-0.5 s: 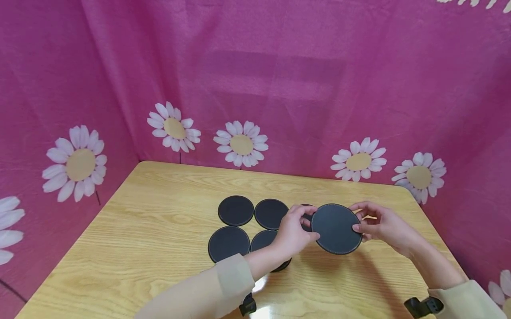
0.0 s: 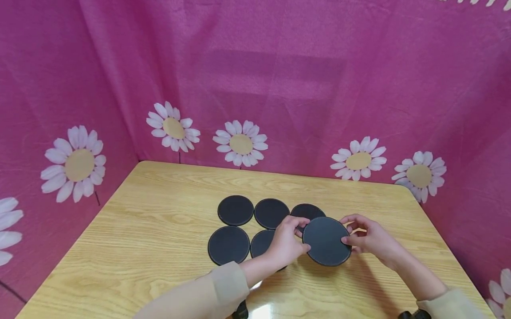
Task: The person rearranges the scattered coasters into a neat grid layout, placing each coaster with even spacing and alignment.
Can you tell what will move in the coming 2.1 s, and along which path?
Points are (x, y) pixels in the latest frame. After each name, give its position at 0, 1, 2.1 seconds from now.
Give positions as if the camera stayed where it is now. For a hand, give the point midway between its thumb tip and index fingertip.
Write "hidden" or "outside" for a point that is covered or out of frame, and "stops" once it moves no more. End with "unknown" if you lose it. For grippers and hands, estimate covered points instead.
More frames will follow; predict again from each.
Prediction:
round black coaster: (327, 241) (316, 253) hidden
left hand: (310, 232) (300, 242) unknown
right hand: (340, 228) (328, 242) unknown

